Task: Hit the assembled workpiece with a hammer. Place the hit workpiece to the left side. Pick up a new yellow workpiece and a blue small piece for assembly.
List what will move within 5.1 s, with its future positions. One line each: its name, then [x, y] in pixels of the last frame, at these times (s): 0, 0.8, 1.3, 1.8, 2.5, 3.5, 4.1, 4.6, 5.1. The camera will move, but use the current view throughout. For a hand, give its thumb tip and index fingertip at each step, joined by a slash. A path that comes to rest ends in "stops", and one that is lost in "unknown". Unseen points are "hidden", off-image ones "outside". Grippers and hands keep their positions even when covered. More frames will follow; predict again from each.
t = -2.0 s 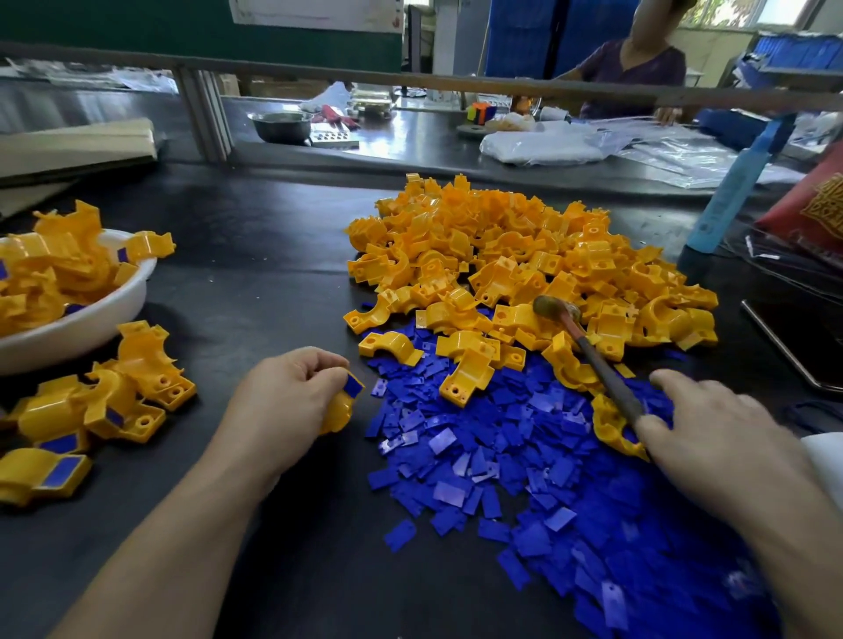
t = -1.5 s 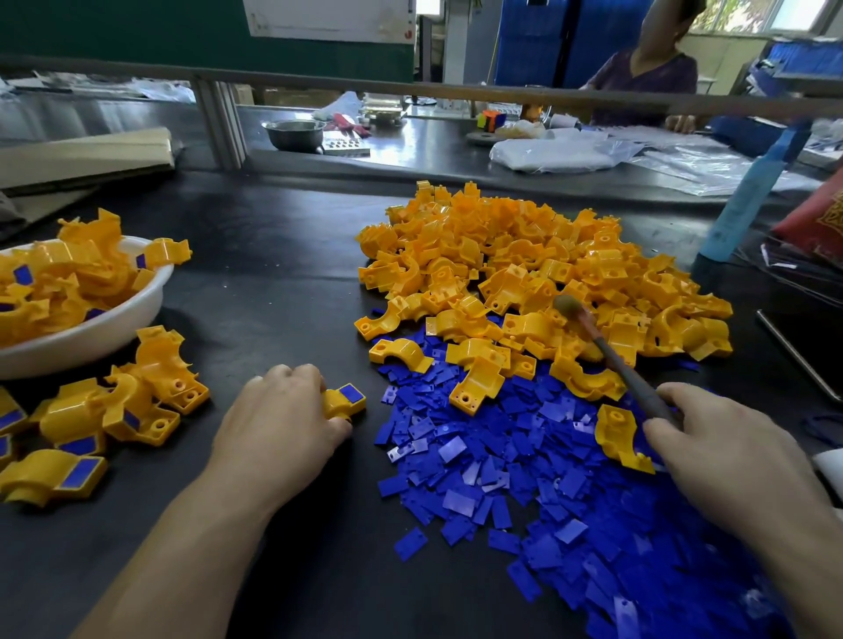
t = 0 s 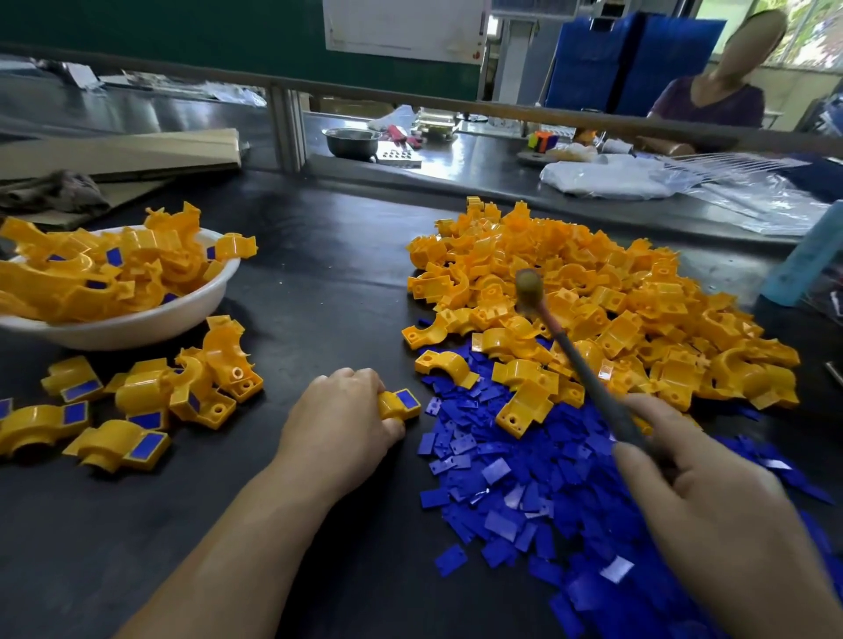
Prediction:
small hammer with dark handle: [616, 415] [730, 457] [730, 457] [730, 457] [730, 457] [730, 457] [730, 457] [703, 445] [706, 395]
yellow plastic clamp: [394, 404] [287, 395] [195, 387] stops
yellow plastic clamp: hidden [661, 475] [636, 445] [516, 444] [522, 450] [553, 493] [552, 503] [400, 418] [392, 411]
small blue plastic tab: [407, 399] [299, 398] [206, 397] stops
small blue plastic tab: hidden hidden hidden hidden hidden [556, 447] [557, 455] [413, 398] [403, 406]
right hand: [606, 445]/[593, 395] [608, 459]/[619, 409] [645, 435]/[623, 417] [576, 469]/[582, 416] [578, 452]/[563, 459] [582, 459]/[561, 429] [579, 462]/[561, 447] [699, 459]/[719, 421] [691, 419]/[672, 393]

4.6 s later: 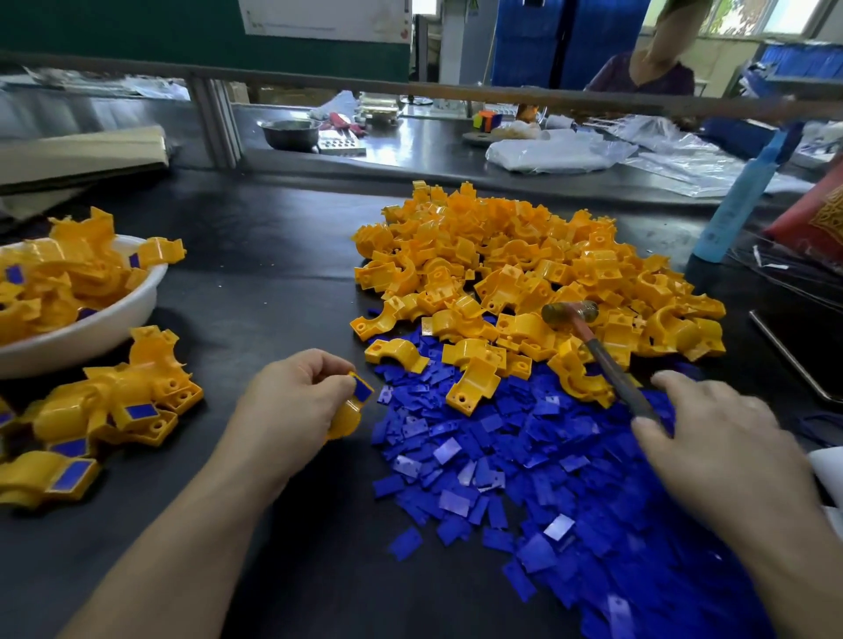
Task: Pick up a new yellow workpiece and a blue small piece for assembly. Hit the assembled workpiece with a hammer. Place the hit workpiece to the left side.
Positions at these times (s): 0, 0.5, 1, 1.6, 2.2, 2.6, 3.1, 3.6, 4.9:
small hammer with dark handle: [635, 401] [622, 352] [438, 442] [414, 452] [541, 368] [631, 388] [622, 398] stops
yellow plastic clamp: [346, 411] [344, 405] [347, 396] [347, 397] [346, 387] [133, 341] [213, 402] stops
yellow plastic clamp: [473, 386] [473, 386] [473, 386] [473, 386] [473, 386] [473, 386] [467, 384] [479, 398] [449, 414]
left hand: [349, 375]/[358, 377] [353, 417]/[324, 381] [355, 402]/[331, 376] [354, 399]/[329, 374] [352, 388]/[321, 370] [91, 323]/[183, 306] [291, 315]/[326, 330] [472, 428]/[465, 343] [458, 389]/[463, 390]
right hand: [634, 414]/[651, 376] [618, 377]/[599, 354] [466, 472]/[444, 413] [440, 461]/[434, 396] [557, 401]/[553, 356] [631, 403]/[641, 362] [436, 411]/[448, 338] [468, 403]/[442, 370] [528, 420]/[511, 392]

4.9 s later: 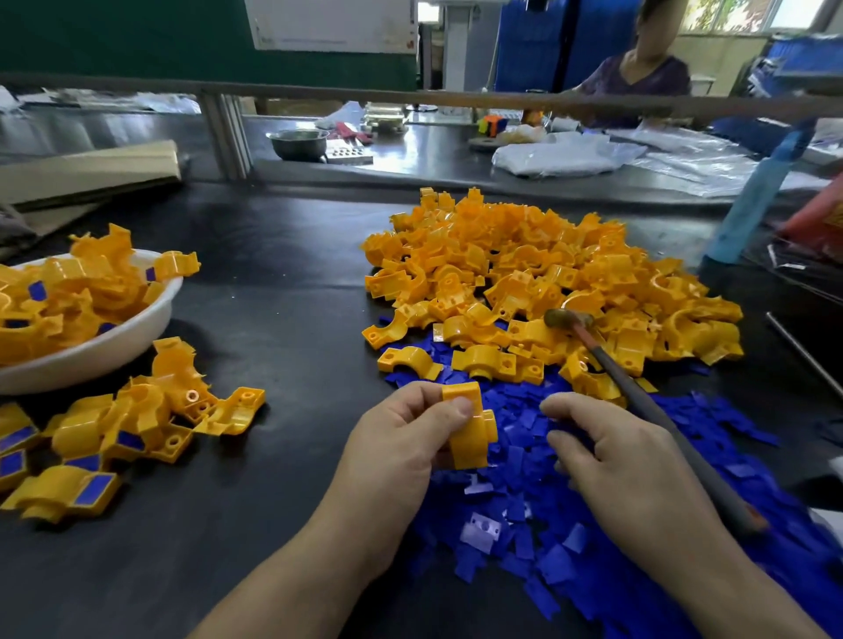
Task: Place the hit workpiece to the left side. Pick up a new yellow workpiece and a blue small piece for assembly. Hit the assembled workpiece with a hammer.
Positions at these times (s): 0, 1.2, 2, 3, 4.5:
small hammer with dark handle: [649, 411] [649, 411] [649, 411] [645, 405] [473, 446]
yellow plastic clamp: [465, 424] [499, 472] [491, 478] [371, 435] [371, 413]
small blue plastic tab: hidden [510, 431] [505, 433] [384, 418] [378, 406]
left hand: [474, 399]/[479, 399] [510, 429]/[514, 419] [484, 415]/[508, 418] [379, 389]/[364, 388] [379, 418]/[353, 396]
right hand: [544, 429]/[526, 400] [522, 446]/[500, 429] [525, 438]/[502, 420] [642, 418]/[652, 385] [476, 453]/[463, 391]

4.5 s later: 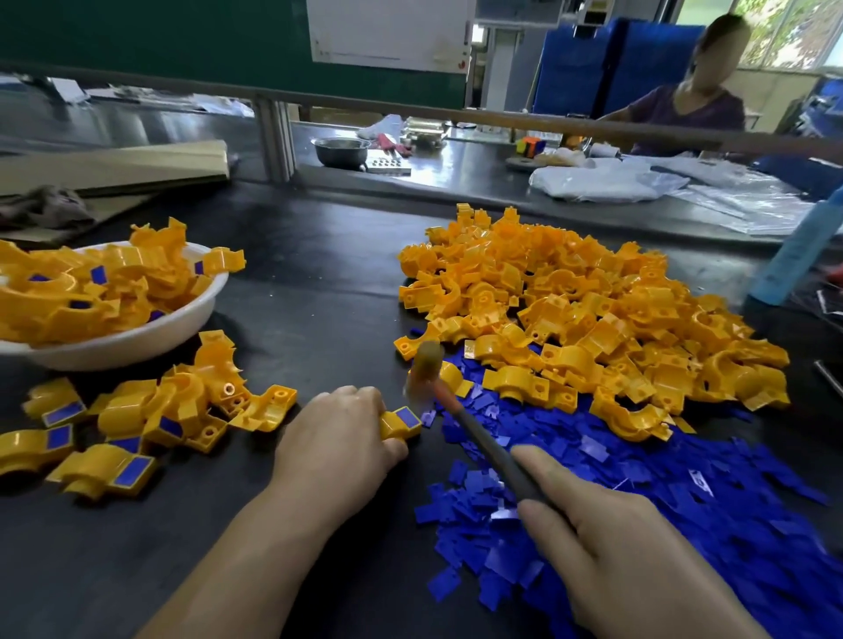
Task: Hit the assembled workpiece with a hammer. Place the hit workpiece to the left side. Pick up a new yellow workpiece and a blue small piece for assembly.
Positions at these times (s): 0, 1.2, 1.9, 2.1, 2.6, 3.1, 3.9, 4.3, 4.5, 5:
small hammer with dark handle: [511, 472] [678, 428] [709, 467] stops
yellow plastic clamp: [396, 423] [218, 354] [228, 355] stops
yellow plastic clamp: [452, 378] [452, 378] [435, 369] [445, 379] [417, 393] [384, 393] [363, 386] [418, 413] [423, 408] [437, 418]
left hand: [408, 430]/[383, 405] [183, 323]/[273, 317] [395, 351]/[408, 369] [442, 372]/[453, 386] [400, 359]/[408, 362] [368, 360]/[380, 352] [345, 352]/[351, 345] [420, 384]/[416, 374] [430, 386]/[420, 369] [422, 383]/[437, 381]
right hand: [513, 478]/[503, 414] [674, 440]/[690, 401] [444, 364]/[439, 353] [447, 387]/[446, 368] outside [460, 619]/[458, 498] [381, 439]/[389, 387] [475, 453]/[474, 433] [507, 450]/[511, 448] [566, 424]/[557, 433]

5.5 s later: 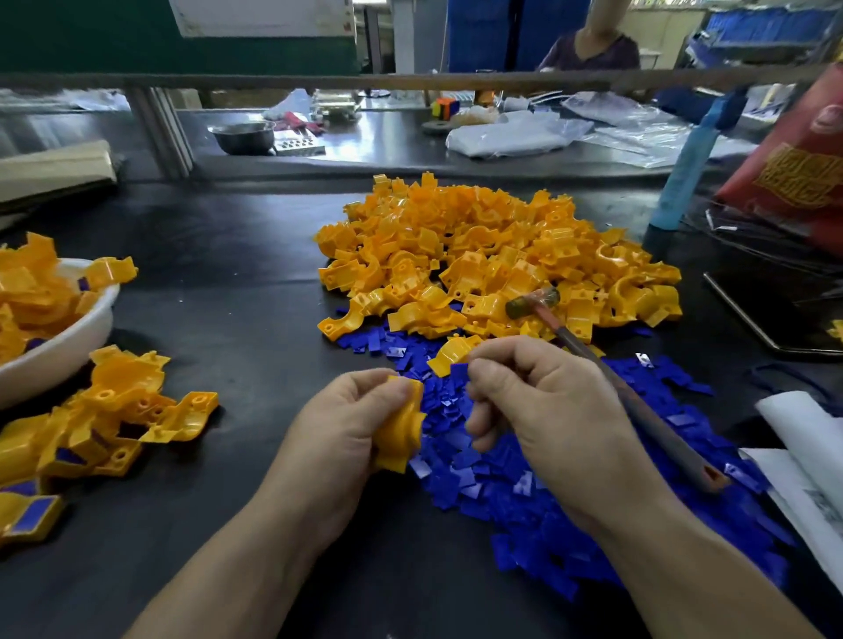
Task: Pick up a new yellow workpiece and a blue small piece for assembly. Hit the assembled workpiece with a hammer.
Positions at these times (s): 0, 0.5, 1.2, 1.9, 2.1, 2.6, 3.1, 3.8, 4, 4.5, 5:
small hammer with dark handle: [615, 385] [615, 385] [615, 385] [615, 385] [615, 385] [603, 373] [546, 338] [461, 414] [432, 427] [574, 359] [599, 377]
yellow plastic clamp: [399, 423] [429, 437] [435, 440] [443, 442] [437, 444] [354, 407] [351, 397] [353, 393] [352, 396] [230, 299] [64, 539]
small blue plastic tab: [460, 375] [441, 397] [441, 392] [447, 399] [442, 398] [359, 386] [359, 384] [359, 384] hidden hidden hidden
left hand: [412, 385]/[406, 376] [449, 419]/[450, 382] [438, 398]/[452, 392] [435, 399]/[458, 395] [433, 400]/[452, 397] [342, 370]/[358, 382] [362, 402]/[331, 380] [358, 395]/[331, 383] [358, 394]/[331, 385] [214, 299]/[251, 312] [104, 328]/[190, 317]
right hand: [475, 365]/[460, 366] [450, 399]/[445, 401] [448, 397]/[436, 381] [449, 398]/[442, 380] [448, 400]/[438, 385] [588, 387]/[604, 359] [537, 356]/[518, 313] [461, 417]/[429, 389] [433, 426]/[404, 386] [564, 375]/[570, 337] [476, 366]/[477, 315]

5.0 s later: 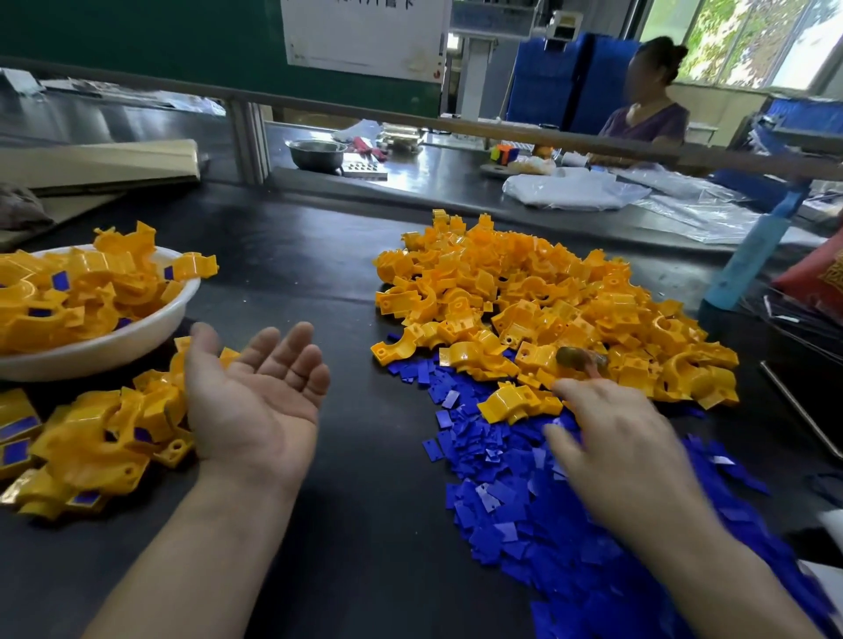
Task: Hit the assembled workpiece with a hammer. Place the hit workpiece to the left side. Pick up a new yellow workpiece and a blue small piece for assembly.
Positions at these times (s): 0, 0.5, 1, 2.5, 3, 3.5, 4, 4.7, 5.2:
small hammer with dark handle: [593, 372] [593, 372] [593, 372] [593, 372] [593, 372] [593, 372] [593, 372] [593, 372] [656, 460]
yellow plastic clamp: [395, 348] [384, 350] [467, 361] [463, 456] [495, 498] [499, 499] [497, 499] [485, 500] [388, 430]
small blue plastic tab: hidden hidden hidden hidden [512, 456] [512, 449] [506, 455] [503, 451] [396, 423]
left hand: [204, 325]/[274, 325] [295, 336]/[326, 344] [404, 380]/[403, 360] [475, 447]/[465, 413] [513, 470]/[516, 442] [506, 455]/[512, 446] [494, 453]/[512, 448] [491, 442]/[509, 448] [386, 397]/[384, 385]
right hand: [535, 421]/[540, 370] [386, 367]/[379, 352] [466, 380]/[450, 371] [546, 443]/[541, 448] [520, 456]/[502, 440] [525, 461]/[518, 452] [522, 465]/[509, 447] [508, 455]/[506, 450] [649, 459]/[661, 429]

